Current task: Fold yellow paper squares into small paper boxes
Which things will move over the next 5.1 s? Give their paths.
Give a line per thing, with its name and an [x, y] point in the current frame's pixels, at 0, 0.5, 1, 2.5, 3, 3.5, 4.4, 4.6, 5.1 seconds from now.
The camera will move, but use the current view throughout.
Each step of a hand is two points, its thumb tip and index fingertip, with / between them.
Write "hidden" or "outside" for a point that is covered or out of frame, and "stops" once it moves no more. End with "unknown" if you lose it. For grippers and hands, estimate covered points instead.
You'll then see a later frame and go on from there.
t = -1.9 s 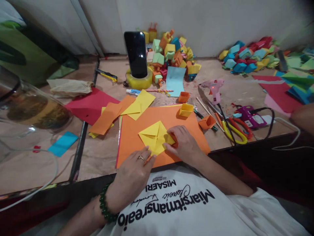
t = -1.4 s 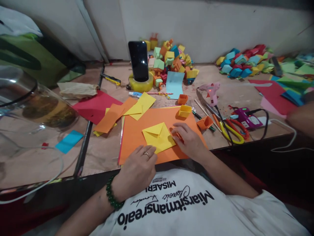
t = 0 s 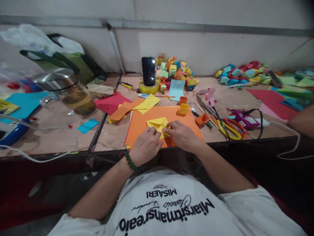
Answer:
folded yellow paper square: [158, 126] [160, 127] [160, 126] [152, 96] [151, 96] [151, 97] [155, 94] stops
left hand: [162, 140]/[159, 137] [160, 144]/[158, 143] [161, 142]/[160, 138] [150, 102]/[151, 100] [150, 98]/[143, 96] [151, 100]/[149, 98] [148, 99]/[145, 98] stops
right hand: [170, 132]/[163, 131] [181, 137]/[173, 138] [177, 138]/[172, 138] [156, 102]/[154, 94] [156, 99]/[160, 99] [154, 101]/[157, 100] [158, 97]/[161, 98] stops

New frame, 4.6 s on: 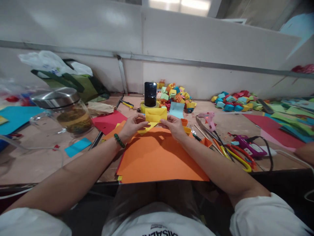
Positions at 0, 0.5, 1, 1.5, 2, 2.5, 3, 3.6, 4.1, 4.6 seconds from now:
folded yellow paper square: [156, 116] [154, 117] [152, 117] [152, 117] [154, 122] [153, 124] [153, 126] [151, 128] [151, 129] [156, 125]
left hand: [151, 122]/[145, 120] [151, 122]/[146, 119] [151, 122]/[150, 120] [152, 122]/[150, 120] [153, 126]/[151, 125] [152, 125]/[150, 126] [150, 126]/[150, 127] [148, 127]/[148, 127] [148, 130]/[147, 123] [155, 127]/[151, 127]
right hand: [159, 119]/[162, 119] [158, 120]/[162, 118] [159, 119]/[165, 120] [158, 119]/[161, 117] [156, 126]/[155, 123] [155, 128]/[153, 125] [157, 127]/[154, 124] [159, 131]/[152, 130] [160, 132]/[155, 130] [154, 129]/[156, 133]

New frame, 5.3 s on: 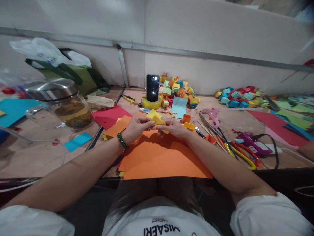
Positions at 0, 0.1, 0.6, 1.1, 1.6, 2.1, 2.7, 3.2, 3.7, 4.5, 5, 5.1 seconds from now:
folded yellow paper square: [158, 122] [158, 122] [157, 130] [158, 130] [157, 130] [156, 128] [155, 127] [152, 133] [152, 131] [152, 133] stops
left hand: [158, 123]/[155, 125] [158, 123]/[155, 126] [159, 125]/[152, 130] [156, 127]/[151, 130] [158, 131]/[153, 132] [155, 129]/[149, 130] [154, 127]/[147, 128] [155, 137]/[151, 139] [156, 137]/[152, 138] [160, 135]/[157, 138] [159, 133]/[157, 138] [160, 131]/[158, 137]
right hand: [156, 127]/[156, 131] [156, 127]/[157, 131] [153, 135]/[156, 137] [152, 137]/[155, 137] [152, 140]/[155, 139] [156, 134]/[158, 137] [155, 132]/[158, 133] [155, 137]/[162, 138] [160, 127]/[159, 129] [154, 124]/[159, 129] stops

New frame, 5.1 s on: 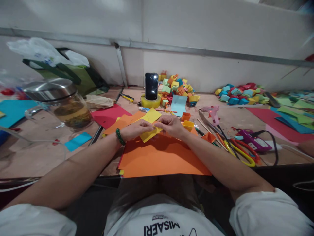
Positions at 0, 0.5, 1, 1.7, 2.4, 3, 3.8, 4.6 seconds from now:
folded yellow paper square: [150, 134] [157, 134] [157, 136] [157, 136] [160, 135] [153, 137] [158, 135] [156, 133]
left hand: [159, 130]/[158, 136] [153, 136]/[157, 130] [152, 136]/[150, 139] [149, 137]/[149, 141] [148, 140]/[152, 140] [149, 140]/[154, 139] [155, 139]/[149, 138] [151, 135]/[155, 131]
right hand: [153, 125]/[158, 129] [160, 129]/[167, 132] [158, 131]/[163, 129] [156, 132]/[162, 126] [161, 129]/[164, 125] [155, 132]/[160, 124] [159, 132]/[160, 118] [160, 133]/[159, 116]

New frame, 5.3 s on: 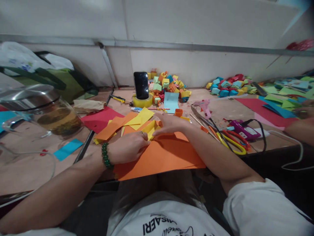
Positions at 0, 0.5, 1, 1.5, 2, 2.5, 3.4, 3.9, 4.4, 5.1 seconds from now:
folded yellow paper square: [149, 130] [149, 130] [149, 130] [146, 126] [145, 122] [151, 128] [150, 128] [150, 129] [151, 128] [144, 114]
left hand: [144, 146]/[143, 152] [144, 147]/[144, 151] [148, 130]/[144, 126] [147, 126]/[147, 124] [143, 123]/[143, 122] [150, 130]/[146, 130] [143, 135]/[148, 137] [143, 141]/[145, 145] [140, 142]/[138, 149] unknown
right hand: [155, 133]/[153, 116] [155, 135]/[153, 119] [161, 127]/[156, 116] [151, 120]/[145, 108] [150, 119]/[145, 110] [151, 119]/[147, 113] [153, 131]/[151, 129] [155, 134]/[157, 124] [160, 132]/[158, 121] [151, 119]/[156, 120]

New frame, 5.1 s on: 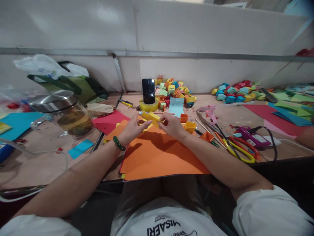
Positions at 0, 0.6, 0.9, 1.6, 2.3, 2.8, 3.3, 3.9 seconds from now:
folded yellow paper square: [152, 119] [151, 123] [151, 125] [147, 119] [154, 115] stops
right hand: [158, 123]/[162, 124] [153, 126]/[151, 123] [153, 128]/[150, 126] [159, 121]/[154, 107] [156, 123]/[155, 121] [156, 118]/[155, 119] [156, 119]/[162, 108] [157, 118]/[161, 117]

